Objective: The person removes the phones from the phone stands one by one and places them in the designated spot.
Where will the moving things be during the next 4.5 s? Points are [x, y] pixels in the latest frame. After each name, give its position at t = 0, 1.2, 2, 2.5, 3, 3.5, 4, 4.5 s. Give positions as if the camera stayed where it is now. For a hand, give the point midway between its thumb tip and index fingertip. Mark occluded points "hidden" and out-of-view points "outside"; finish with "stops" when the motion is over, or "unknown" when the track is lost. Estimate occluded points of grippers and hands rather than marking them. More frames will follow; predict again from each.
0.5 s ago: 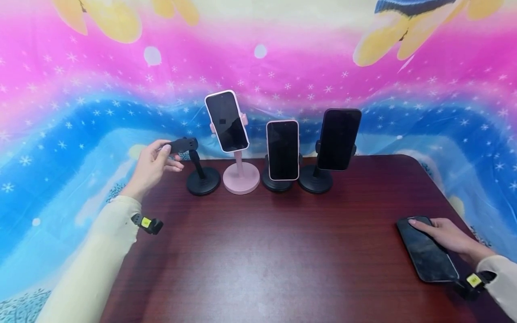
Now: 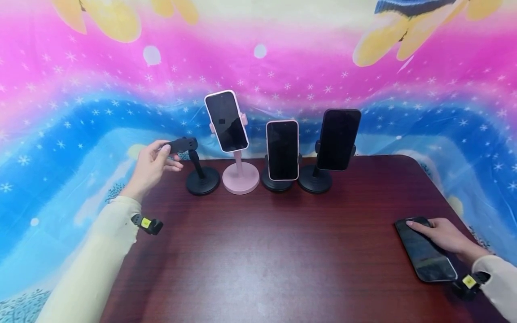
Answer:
left hand: [176, 144] [176, 144] [176, 145] [176, 145] [174, 148] [178, 158] [188, 167] [200, 173]

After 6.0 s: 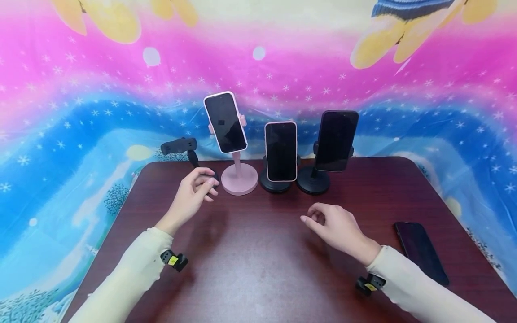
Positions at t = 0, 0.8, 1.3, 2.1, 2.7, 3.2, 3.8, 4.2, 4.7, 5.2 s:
pink phone stand: [238, 161] [238, 161] [238, 161] [238, 161] [238, 161] [237, 162] [236, 164] [235, 166] [230, 170] [233, 177]
smartphone in a pale pink case: [225, 122] [225, 122] [225, 122] [225, 122] [225, 122] [225, 122] [226, 125] [226, 128] [226, 129] [223, 133]
left hand: [216, 177] [218, 169] [219, 163] [216, 147] [218, 131] [218, 125] [217, 130] [214, 132] [211, 132] [207, 137]
right hand: [308, 218] [270, 202] [254, 182] [240, 150] [243, 126] [242, 123] [243, 123] [245, 125] [248, 125] [245, 131]

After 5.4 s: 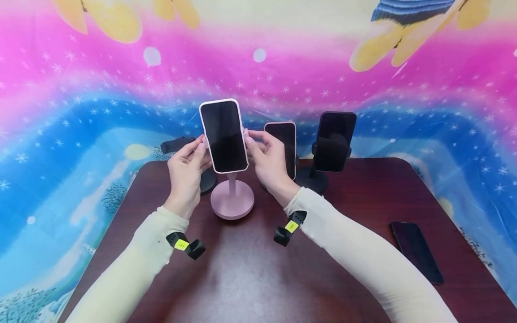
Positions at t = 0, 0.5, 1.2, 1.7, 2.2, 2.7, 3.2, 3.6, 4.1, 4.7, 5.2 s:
pink phone stand: [232, 180] [235, 189] [240, 197] [252, 204] [262, 210] [273, 215] [277, 219] [277, 221] [275, 222] [273, 226] [273, 226]
smartphone in a pale pink case: [224, 136] [226, 143] [235, 148] [251, 154] [265, 161] [275, 169] [279, 176] [279, 180] [275, 182] stops
left hand: [207, 139] [208, 146] [215, 152] [230, 161] [243, 167] [254, 176] [259, 182] [261, 185] [257, 184] [257, 184] [259, 178]
right hand: [247, 135] [252, 142] [263, 147] [279, 154] [295, 161] [303, 168] [306, 175] [306, 178] [300, 183] stops

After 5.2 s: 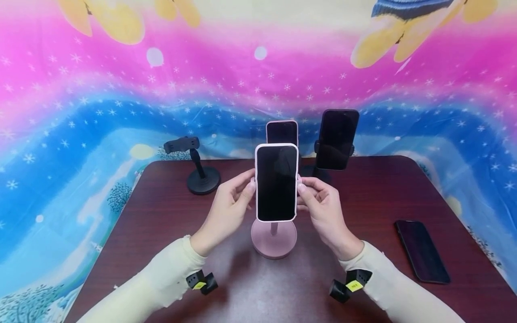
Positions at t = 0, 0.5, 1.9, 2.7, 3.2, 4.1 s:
right hand: [299, 184] [299, 184] [269, 161] stops

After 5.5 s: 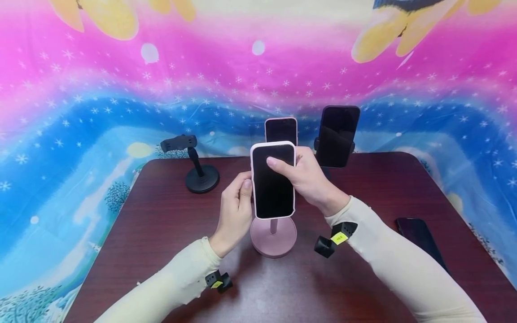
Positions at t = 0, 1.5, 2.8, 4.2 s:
smartphone in a pale pink case: [273, 180] [271, 181] [273, 175] [274, 166]
right hand: [268, 158] [267, 158] [270, 149] [274, 138]

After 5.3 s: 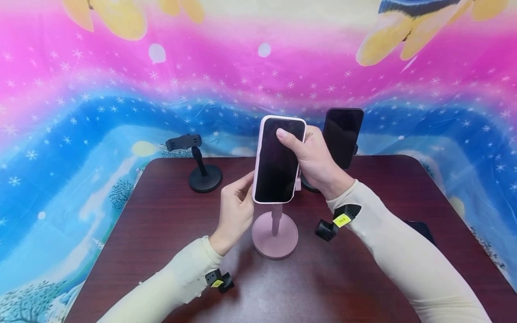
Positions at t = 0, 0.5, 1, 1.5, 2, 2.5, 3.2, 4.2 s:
smartphone in a pale pink case: [279, 159] [282, 150] [281, 149] [284, 144] [291, 143] [300, 148] [309, 156] [324, 169]
left hand: [266, 175] [268, 176] [269, 177] [269, 177] [267, 178] [267, 180] [268, 180] [274, 182]
right hand: [278, 132] [282, 123] [282, 120] [285, 114] [292, 112] [302, 115] [310, 123] [324, 137]

